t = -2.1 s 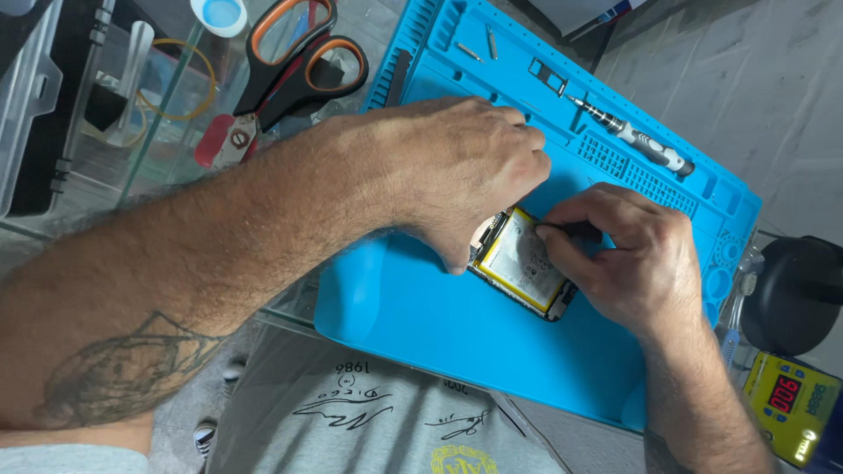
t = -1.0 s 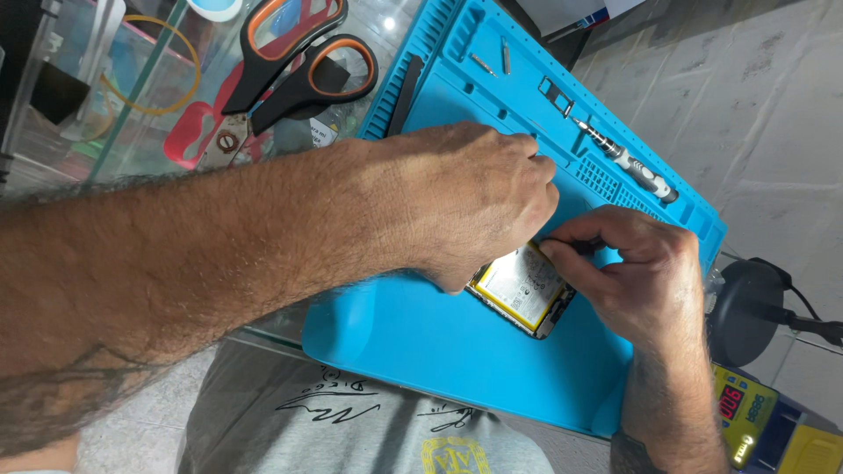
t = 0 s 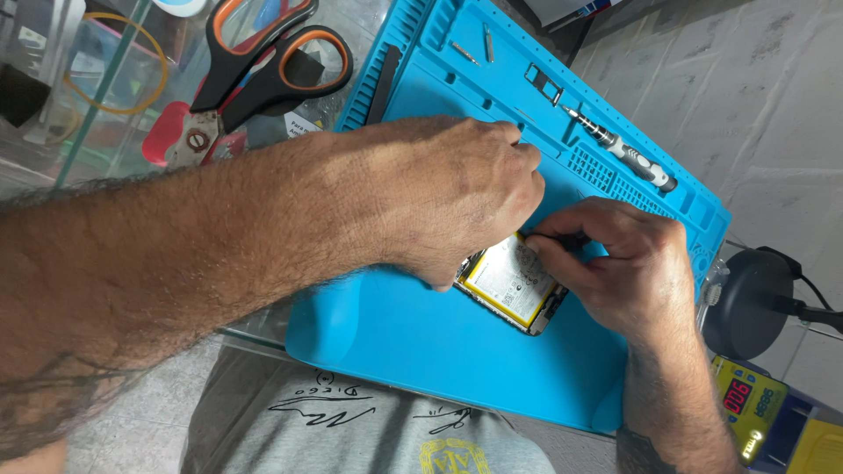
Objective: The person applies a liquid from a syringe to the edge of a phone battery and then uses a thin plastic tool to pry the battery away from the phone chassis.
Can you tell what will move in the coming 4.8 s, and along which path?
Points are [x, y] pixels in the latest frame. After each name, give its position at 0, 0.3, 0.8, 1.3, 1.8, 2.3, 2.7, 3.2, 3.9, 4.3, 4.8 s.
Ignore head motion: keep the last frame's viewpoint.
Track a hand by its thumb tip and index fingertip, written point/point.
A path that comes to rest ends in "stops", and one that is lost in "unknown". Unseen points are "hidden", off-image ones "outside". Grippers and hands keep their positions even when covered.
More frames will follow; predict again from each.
thin dark plastic pry tool: [560, 240] [559, 237] [562, 233] [560, 229] [559, 224] [558, 225] [566, 234] [577, 243] [589, 255] stops
left hand: [453, 268]/[497, 207] [453, 268]/[499, 207] [456, 268]/[500, 209] [451, 275]/[505, 207] [449, 274]/[507, 203] [455, 272]/[504, 201] [447, 280]/[500, 193] [447, 271]/[494, 193] [446, 282]/[496, 192] [444, 279]/[493, 193] [448, 276]/[487, 193]
right hand: [536, 239]/[541, 236] [533, 236]/[537, 232] [536, 232]/[542, 228] [529, 226]/[536, 220] [525, 220]/[530, 214] [524, 223]/[524, 220] [540, 232]/[537, 237] [554, 245]/[547, 246] [565, 258]/[559, 260] [567, 262]/[566, 266] [575, 270]/[569, 265]

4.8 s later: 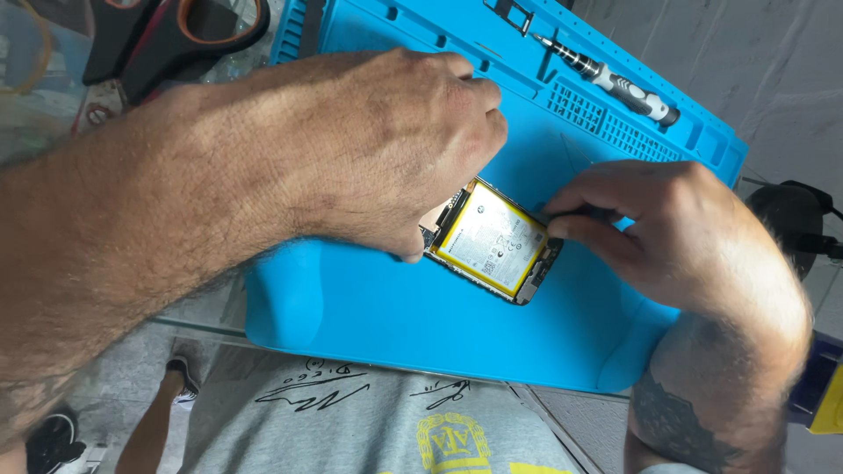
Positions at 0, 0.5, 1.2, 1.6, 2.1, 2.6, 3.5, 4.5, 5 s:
thin dark plastic pry tool: [574, 213] [551, 220] [544, 217] [534, 209] [524, 203] [504, 195] [525, 185] [543, 195] [551, 194]
left hand: [420, 245]/[453, 148] [424, 254]/[464, 154] [427, 240]/[452, 167] [424, 236]/[452, 164] [421, 235]/[453, 165] [424, 236]/[461, 164] [423, 247]/[464, 161] [418, 247]/[461, 147] [423, 246]/[463, 145]
right hand: [558, 225]/[553, 220] [548, 225]/[554, 213] [544, 214]/[550, 216] [536, 208]/[541, 211] [522, 200]/[527, 205] [505, 193]/[512, 198] [493, 192]/[490, 179] [523, 196]/[513, 198] [522, 199]/[519, 199]

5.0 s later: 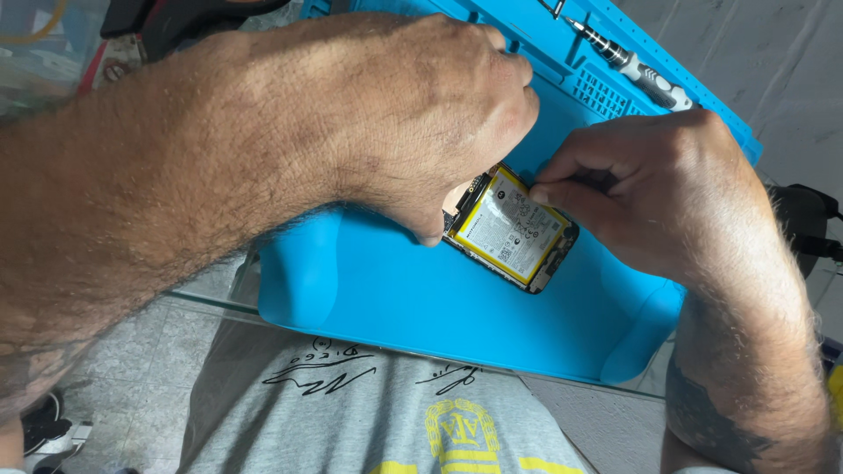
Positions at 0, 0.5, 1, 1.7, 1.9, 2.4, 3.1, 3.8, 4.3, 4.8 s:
opened phone with yellow-edged battery: [483, 216] [485, 213] [484, 212] [484, 213] [485, 212] [483, 211] [486, 209] [507, 208] stops
thin dark plastic pry tool: [574, 179] [571, 184] [574, 187] [582, 191] [581, 195] [584, 192] [586, 212] stops
left hand: [441, 229]/[487, 125] [437, 231]/[492, 118] [438, 232]/[492, 117] [441, 228]/[486, 117] [437, 227]/[480, 119] [434, 231]/[476, 123] [432, 233]/[484, 119] [427, 235]/[494, 139] [434, 235]/[503, 136] [436, 242]/[501, 141]
right hand: [545, 183]/[542, 183] [554, 180]/[547, 180] [555, 185]/[545, 185] [561, 191]/[550, 189] [568, 199]/[559, 195] [571, 195]/[560, 196] [677, 184]/[644, 181] [639, 261]/[627, 256] [641, 261]/[629, 254] [625, 269]/[635, 240]

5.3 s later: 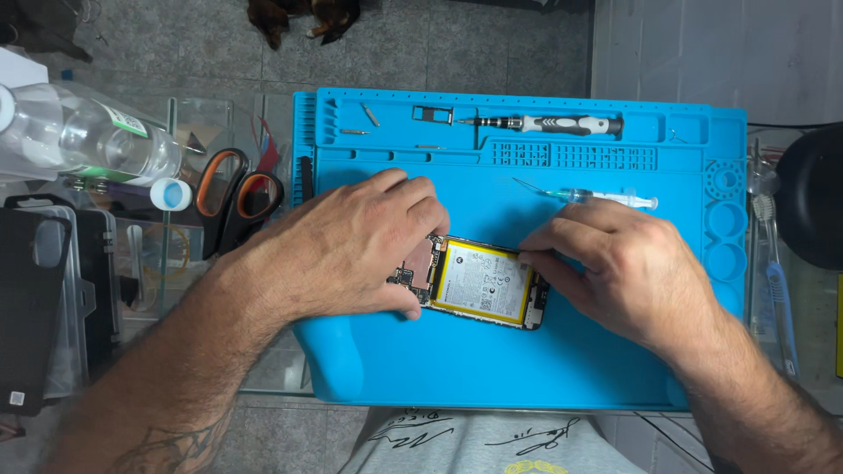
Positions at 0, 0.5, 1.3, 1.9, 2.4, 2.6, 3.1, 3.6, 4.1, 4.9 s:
thin dark plastic pry tool: [532, 252] [527, 254] [524, 252] [518, 250] [513, 248] [511, 246] [505, 247] hidden hidden hidden
right hand: [530, 259]/[530, 252] [523, 256]/[523, 251] [520, 253]/[518, 252] [515, 246]/[513, 254] [507, 247]/[508, 253] [500, 247]/[504, 252] [499, 244]/[500, 250] [500, 257]/[516, 258] [491, 256]/[505, 259] [485, 254]/[488, 252]

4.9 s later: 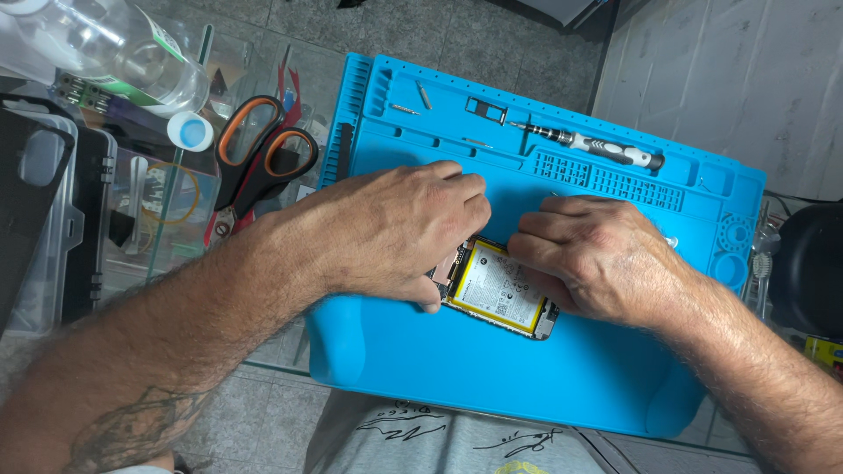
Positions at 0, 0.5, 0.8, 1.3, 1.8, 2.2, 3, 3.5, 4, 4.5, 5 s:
right hand: [517, 256]/[519, 255] [521, 258]/[525, 236] [525, 248]/[527, 232] [516, 251]/[534, 258] [524, 241]/[522, 248] [535, 237]/[517, 244] [527, 257]/[512, 242] [523, 256]/[522, 256] [511, 248]/[523, 261] [521, 243]/[526, 252] [524, 253]/[525, 244]

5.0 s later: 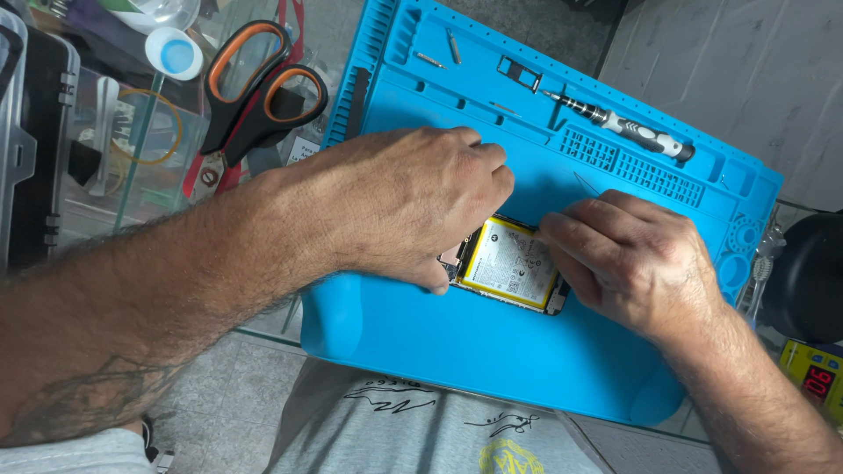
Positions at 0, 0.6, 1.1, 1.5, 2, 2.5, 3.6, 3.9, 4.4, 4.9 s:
thin dark plastic pry tool: hidden [535, 230] [516, 224] [507, 221] [515, 218] [538, 217] [528, 226] [541, 224] stops
left hand: [444, 283]/[474, 204] [444, 281]/[473, 211] [442, 285]/[471, 208] [442, 293]/[474, 207] [442, 287]/[479, 206] [446, 285]/[449, 208] [441, 289]/[459, 212] stops
right hand: [546, 236]/[548, 226] [543, 227]/[545, 227] [530, 223]/[527, 222] [520, 211]/[508, 221] [525, 206]/[510, 216] [527, 215]/[518, 212] [513, 223]/[515, 218] [513, 217]/[521, 221] [511, 213]/[518, 215] [512, 220]/[509, 217]

